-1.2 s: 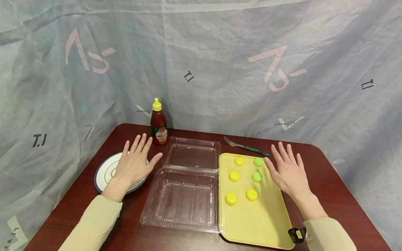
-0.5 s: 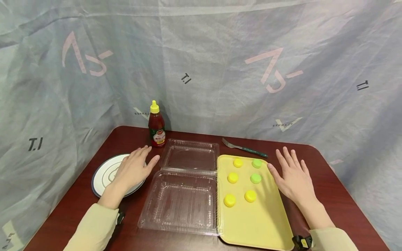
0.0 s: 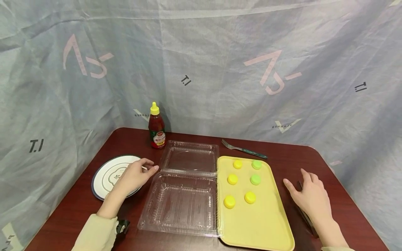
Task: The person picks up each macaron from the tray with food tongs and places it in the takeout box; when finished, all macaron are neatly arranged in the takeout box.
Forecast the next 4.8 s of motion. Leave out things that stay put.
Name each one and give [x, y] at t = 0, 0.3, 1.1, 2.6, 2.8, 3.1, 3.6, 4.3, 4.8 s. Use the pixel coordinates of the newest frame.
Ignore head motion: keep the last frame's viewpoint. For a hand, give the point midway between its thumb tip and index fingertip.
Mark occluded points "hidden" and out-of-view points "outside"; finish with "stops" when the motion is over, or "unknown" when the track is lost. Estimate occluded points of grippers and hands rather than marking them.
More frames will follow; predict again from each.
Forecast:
metal food tongs: [304, 213] [304, 213] [301, 204] [305, 196] [306, 193] [307, 185] [300, 171] [281, 167] [275, 170]
left hand: [158, 167] [159, 173] [159, 179] stops
right hand: [295, 175] [303, 187] [303, 203] [309, 199] [311, 196] [313, 186] [305, 174] [285, 172] [278, 174]

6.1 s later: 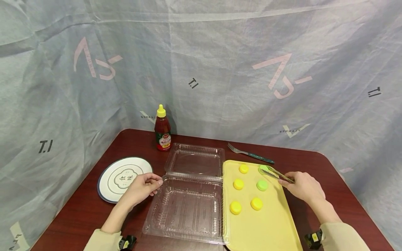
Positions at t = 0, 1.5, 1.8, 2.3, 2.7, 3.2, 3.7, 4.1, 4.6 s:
metal food tongs: [281, 176] [252, 169] [241, 172] [221, 180] [209, 188] [199, 194] [197, 196] stops
green macaron: [263, 169] [232, 163] [220, 167] [201, 176] [189, 185] [181, 192] [178, 195] stops
right hand: [283, 180] [256, 175] [247, 181] [227, 187] [214, 191] [204, 196] [203, 201] stops

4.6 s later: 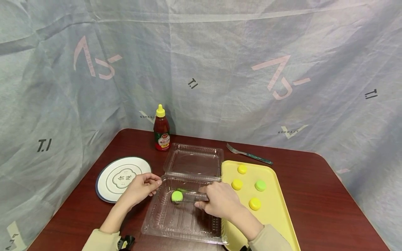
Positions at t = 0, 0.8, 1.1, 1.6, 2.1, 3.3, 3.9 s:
metal food tongs: [195, 196] [206, 190] [219, 186] [242, 179] [259, 177] [279, 191] [278, 192]
right hand: [200, 199] [211, 193] [221, 190] [245, 183] [262, 181] [282, 196] [281, 199]

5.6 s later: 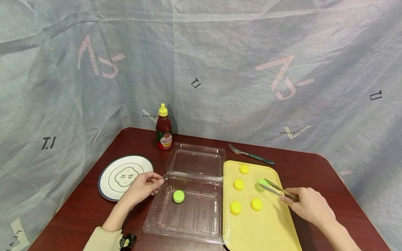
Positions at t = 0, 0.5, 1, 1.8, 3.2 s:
metal food tongs: [281, 191] [275, 188] [267, 186] [248, 187] [210, 200]
green macaron: [263, 183] [257, 180] [248, 178] [228, 180] [190, 198]
right hand: [285, 200] [284, 197] [271, 193] [254, 195] [215, 203]

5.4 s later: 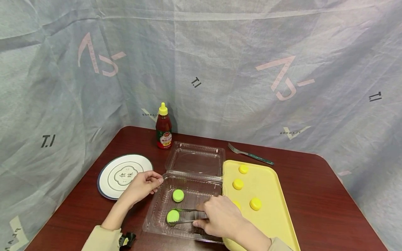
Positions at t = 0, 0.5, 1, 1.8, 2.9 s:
metal food tongs: [192, 216] [193, 215] [199, 211] [226, 199] [264, 200]
right hand: [201, 222] [200, 221] [205, 215] [232, 205] [268, 205]

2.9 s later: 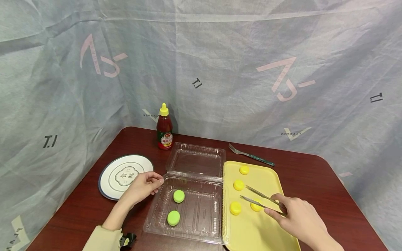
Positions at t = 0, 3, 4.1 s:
metal food tongs: [264, 201] [277, 210] [258, 197]
yellow macaron: [256, 206] [256, 202] [237, 189]
right hand: [269, 206] [280, 216] [261, 202]

